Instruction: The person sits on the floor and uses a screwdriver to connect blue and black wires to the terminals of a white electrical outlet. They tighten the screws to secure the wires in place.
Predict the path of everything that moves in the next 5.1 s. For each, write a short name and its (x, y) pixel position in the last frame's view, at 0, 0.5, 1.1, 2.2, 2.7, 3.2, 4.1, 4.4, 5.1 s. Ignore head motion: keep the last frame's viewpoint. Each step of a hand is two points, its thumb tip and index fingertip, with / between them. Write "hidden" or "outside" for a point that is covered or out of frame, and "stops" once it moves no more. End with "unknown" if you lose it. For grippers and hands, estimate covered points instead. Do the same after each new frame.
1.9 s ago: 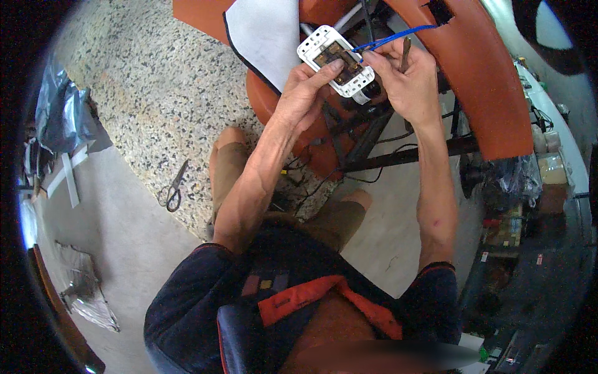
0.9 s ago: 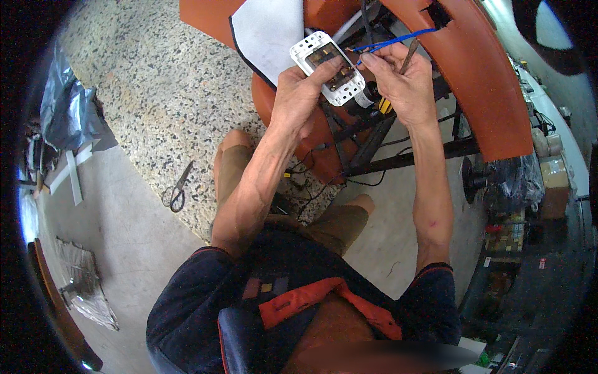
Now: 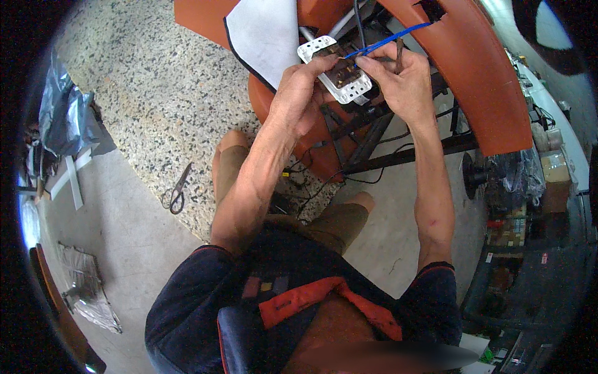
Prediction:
white electrical outlet: (335, 70) (340, 71) (342, 73) (349, 82) (347, 81) (363, 73) (363, 74) (362, 73) (368, 77)
yellow and black screwdriver: (398, 73) (392, 70) (394, 66) (407, 98) (402, 93) (419, 106) (407, 114) (406, 115) (400, 118)
blue wires: (386, 40) (382, 39) (377, 45) (370, 38) (367, 37) (378, 27) (391, 34) stops
black cable: (359, 19) (359, 19) (365, 22) (400, 20) (380, 18) (382, 19) (387, 17) (388, 17) (394, 18)
left hand: (331, 56)/(339, 55) (331, 58)/(341, 54) (351, 75)/(349, 65) (341, 72)/(358, 71) (343, 69)/(351, 68) (365, 57)/(362, 57) (378, 72)/(373, 66) (377, 71)/(373, 65) (383, 74)/(378, 71)
right hand: (359, 62)/(364, 62) (356, 64)/(360, 64) (360, 72)/(362, 73) (379, 88)/(371, 88) (381, 79)/(377, 78) (400, 79)/(403, 77) (389, 83)/(396, 81) (386, 85)/(396, 83) (392, 87)/(400, 83)

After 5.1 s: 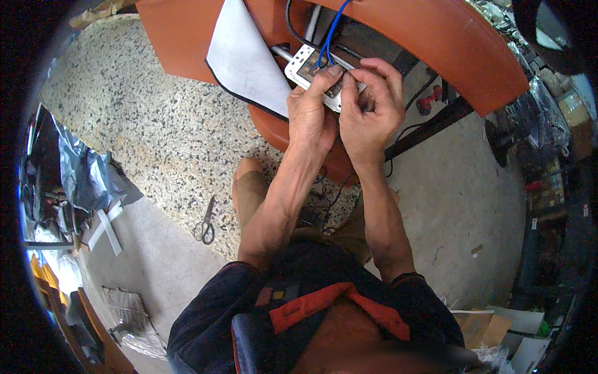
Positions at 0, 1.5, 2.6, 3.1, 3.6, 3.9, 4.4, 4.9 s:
yellow and black screwdriver: (367, 106) (376, 108) (373, 115) (341, 234) (386, 133) (385, 126) (384, 118) (381, 116)
blue wires: (333, 28) (333, 31) (331, 32) (322, 29) (316, 27) (319, 24) stops
black cable: (288, 19) (286, 21) (288, 21) (290, 20) (290, 9) (291, 5) stops
left hand: (335, 70)/(333, 68) (329, 73)/(331, 68) (329, 71)/(331, 67) (319, 65)/(320, 66) (313, 62)/(315, 62) stops
right hand: (350, 78)/(354, 71) (347, 83)/(350, 77) (358, 85)/(363, 70) (332, 247)/(328, 232) (389, 148)/(398, 127) (391, 138)/(395, 118) (386, 132)/(393, 112) (385, 128)/(391, 110)

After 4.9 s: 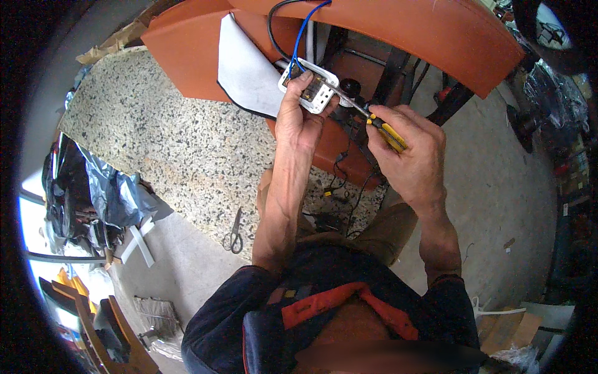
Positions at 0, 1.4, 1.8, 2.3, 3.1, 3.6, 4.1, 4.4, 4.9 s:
yellow and black screwdriver: (368, 115) (370, 113) (371, 112) (370, 115) (339, 103) (334, 98) (351, 88) (343, 90) (334, 102)
blue wires: (300, 34) (300, 32) (301, 32) (303, 31) (293, 46) (290, 45) (305, 36) (311, 35) (316, 35)
black cable: (270, 21) (268, 17) (268, 18) (269, 17) (273, 37) (273, 36) (269, 25) stops
left hand: (305, 74)/(307, 72) (305, 73)/(309, 72) (306, 74)/(311, 74) (309, 73)/(309, 70) (299, 72)/(320, 65) (304, 68)/(312, 66) (317, 75)/(320, 72) (318, 77)/(320, 73) (322, 80)/(319, 79)
right hand: (373, 126)/(377, 107) (376, 124)/(381, 107) (378, 121)/(384, 108) (376, 124)/(384, 110) (318, 115)/(322, 105) (321, 108)/(326, 103) (353, 88)/(358, 80) (354, 94)/(350, 79) (348, 95)/(342, 83)

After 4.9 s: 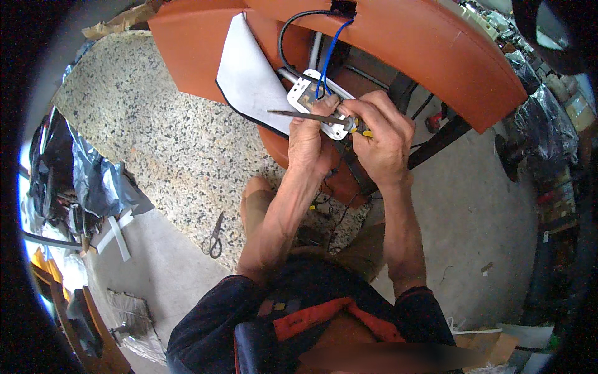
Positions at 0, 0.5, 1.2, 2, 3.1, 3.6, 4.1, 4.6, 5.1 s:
yellow and black screwdriver: (340, 122) (337, 131) (343, 127) (347, 130) (346, 140) stops
black cable: (283, 30) (282, 31) (281, 34) (284, 34) (284, 35) (284, 37) (284, 40) stops
left hand: (330, 98)/(326, 96) (328, 97)/(329, 96) (331, 98)/(331, 98) (335, 98)/(335, 99) (337, 99)/(337, 101) (336, 101)/(337, 101) (340, 101)/(340, 101) (337, 100)/(341, 103) (337, 97)/(340, 98)

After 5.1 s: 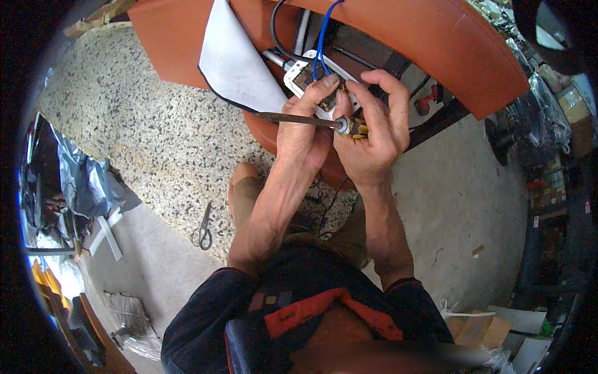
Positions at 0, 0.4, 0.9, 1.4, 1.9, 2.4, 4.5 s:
yellow and black screwdriver: (335, 124) (389, 122) (377, 149) (375, 147) (377, 146) (378, 138) (300, 194)
blue wires: (322, 34) (317, 33) (309, 29) (312, 22) (316, 21) (316, 17) hidden
black cable: (273, 21) (272, 22) (274, 13) outside outside outside hidden
left hand: (327, 78)/(330, 79) (324, 74)/(325, 73) (317, 70)/(319, 68) stops
right hand: (346, 97)/(353, 82) (369, 110)/(380, 98) (377, 163)/(384, 142) (376, 160)/(382, 142) (377, 159)/(384, 142) (379, 152)/(384, 138) (277, 197)/(279, 195)

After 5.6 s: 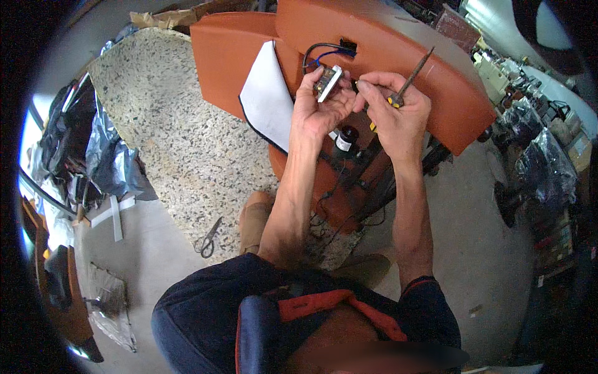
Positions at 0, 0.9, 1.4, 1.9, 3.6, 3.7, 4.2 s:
white electrical outlet: (327, 83) (344, 97) stops
yellow and black screwdriver: (399, 95) (394, 108) (384, 120) (379, 121) (373, 122) (371, 121) (365, 123)
blue wires: (320, 58) (342, 68) stops
black cable: (309, 49) (300, 63) stops
left hand: (320, 69)/(337, 71) (349, 89)/(352, 87) (348, 92)/(351, 89) (351, 93)/(354, 91) (347, 92)/(351, 90) stops
right hand: (363, 84)/(362, 79) (363, 98)/(367, 92) (359, 101)/(360, 93) (364, 101)/(367, 94) (362, 101)/(363, 91) (360, 100)/(362, 91) (358, 101)/(356, 90)

